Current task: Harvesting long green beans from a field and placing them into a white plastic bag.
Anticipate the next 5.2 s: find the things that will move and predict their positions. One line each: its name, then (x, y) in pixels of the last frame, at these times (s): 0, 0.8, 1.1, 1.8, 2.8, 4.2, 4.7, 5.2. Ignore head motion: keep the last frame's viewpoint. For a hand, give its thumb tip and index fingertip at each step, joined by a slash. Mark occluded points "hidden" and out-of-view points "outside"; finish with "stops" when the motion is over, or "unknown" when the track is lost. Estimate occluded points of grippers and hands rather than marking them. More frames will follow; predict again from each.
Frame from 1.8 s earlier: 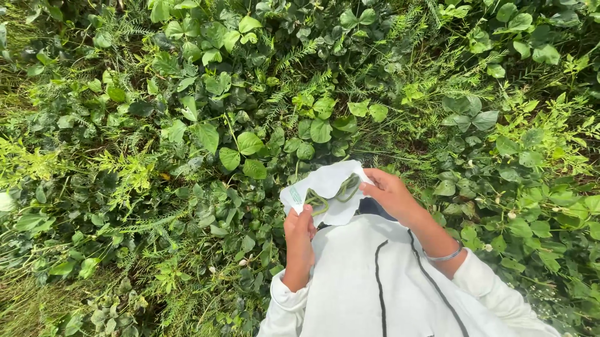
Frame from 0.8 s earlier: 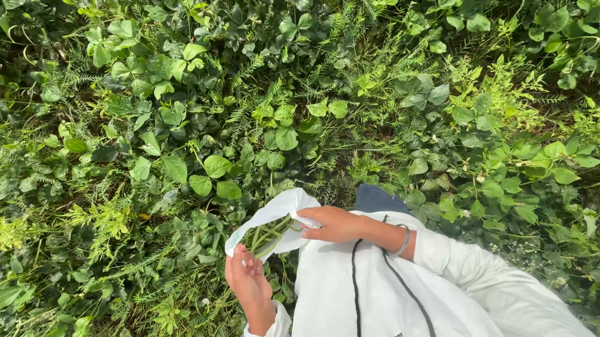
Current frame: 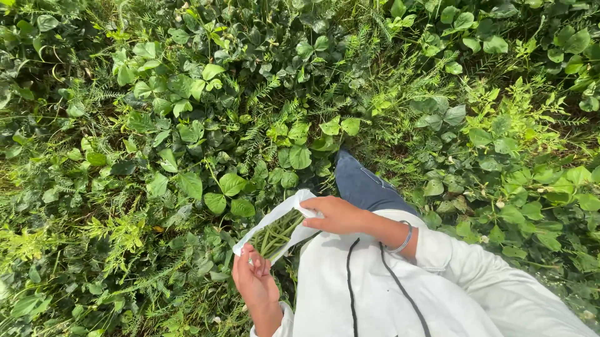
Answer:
white plastic bag: (278, 227) (268, 84) (271, 62) (275, 88) (267, 99) (294, 78) (314, 47) (289, 37)
long green bean: hidden hidden hidden (304, 17) (314, 50) (312, 73) hidden hidden
left hand: (242, 249)/(250, 247) (253, 113)/(258, 114) (258, 88)/(264, 90) (269, 111)/(273, 112) (263, 123)/(267, 124) (304, 88)/(303, 88) (326, 58)/(327, 55) (297, 53)/(298, 51)
right hand: (305, 225)/(302, 205) (299, 30)/(299, 28) outside outside/(294, 0) (301, 36)/(304, 41) (326, 72)/(325, 69) (431, 106)/(441, 107) unknown

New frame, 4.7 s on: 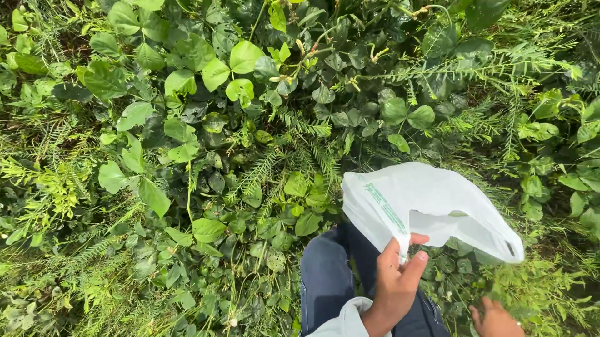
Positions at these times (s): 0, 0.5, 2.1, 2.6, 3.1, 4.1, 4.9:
white plastic bag: (417, 204) (393, 162) (256, 127) (274, 144) (282, 143) (262, 156) (250, 131)
long green bean: hidden hidden hidden hidden hidden (300, 50) (384, 211)
left hand: (424, 255)/(426, 241) (388, 215)/(391, 201) (251, 174)/(254, 167) (278, 205)/(280, 201) (281, 206)/(284, 203) (254, 209)/(255, 192) (197, 203)/(233, 168)

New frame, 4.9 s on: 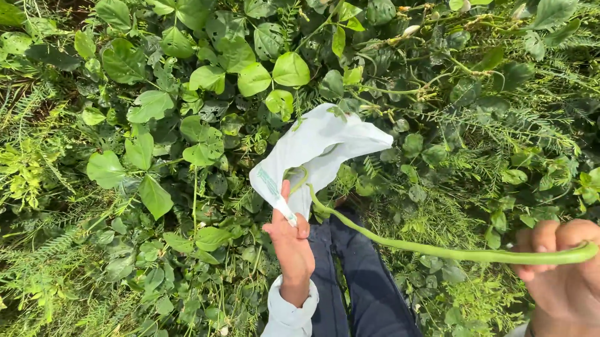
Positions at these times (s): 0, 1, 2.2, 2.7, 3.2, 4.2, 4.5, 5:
white plastic bag: (314, 154) (327, 163) (321, 147) (292, 154) (294, 170) (314, 206) (314, 198) (321, 205)
long green bean: (436, 251) (318, 198) hidden hidden hidden hidden hidden hidden
long green bean: hidden hidden hidden hidden hidden (359, 35) (395, 28) (555, 154)
left hand: (259, 227)/(280, 186) (284, 239)/(304, 193) (285, 223)/(298, 194) (268, 213)/(280, 202) (284, 234)/(288, 221) (293, 267)/(297, 249) (297, 259)/(302, 242) (285, 254)/(294, 238)
right hand: (591, 254)/(565, 264) (346, 220)/(342, 208) (302, 203)/(300, 196) outside unknown

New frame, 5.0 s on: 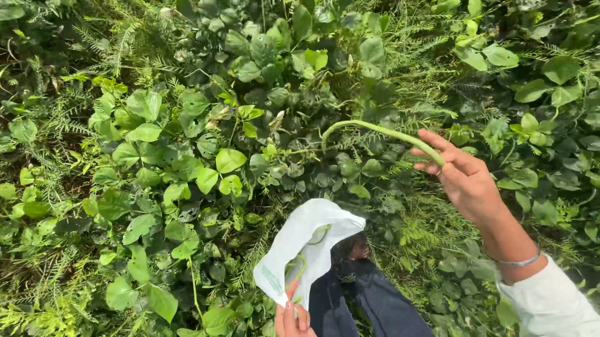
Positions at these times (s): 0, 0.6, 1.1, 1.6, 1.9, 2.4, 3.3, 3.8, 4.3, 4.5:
white plastic bag: (305, 246) (400, 302) outside outside outside outside outside outside outside outside
long green bean: (382, 130) outside outside hidden hidden hidden hidden hidden hidden hidden
left hand: (288, 303)/(294, 286) outside/(356, 304) outside outside outside outside outside outside outside outside
right hand: (442, 167)/(429, 168) outside outside outside (338, 334)/(342, 327) (322, 309)/(321, 307) outside outside outside outside

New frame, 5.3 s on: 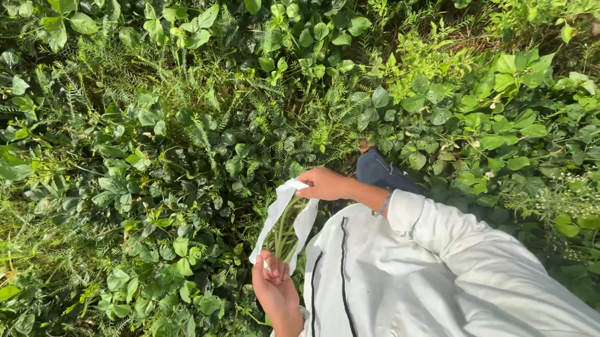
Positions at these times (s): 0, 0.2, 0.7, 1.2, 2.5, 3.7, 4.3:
white plastic bag: (285, 227) (292, 206) (329, 124) (353, 87) (373, 55) (383, 37) (365, 50)
left hand: (257, 257)/(268, 255) (262, 237)/(270, 237) (289, 161)/(299, 167) (315, 128)/(323, 131) (368, 73)/(374, 77) (370, 49)/(373, 56) (343, 67)/(347, 74)
right hand: (299, 195)/(299, 189) (304, 171)/(307, 168) (345, 105)/(345, 103) (373, 59)/(372, 61) (398, 39)/(396, 44) (414, 23)/(409, 30) (401, 34)/(396, 39)

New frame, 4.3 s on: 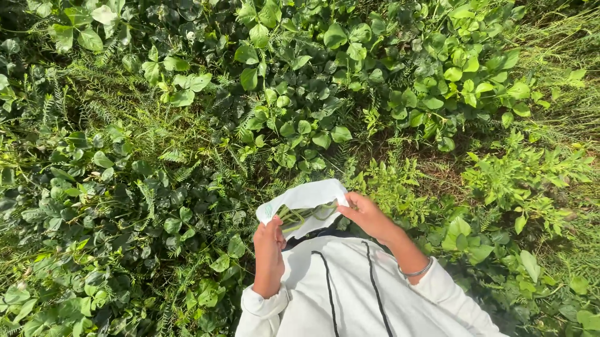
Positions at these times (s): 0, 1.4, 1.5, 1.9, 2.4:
white plastic bag: (303, 208) (249, 271) (243, 275) (218, 294) (232, 278)
left hand: (275, 217)/(278, 224) (221, 296)/(226, 301) (211, 302)/(215, 308) (171, 328)/(178, 336) (183, 307)/(190, 311)
right hand: (339, 209)/(337, 207) (285, 283)/(288, 272) (280, 289)/(284, 274) (258, 325)/(262, 302) (260, 318)/(266, 296)

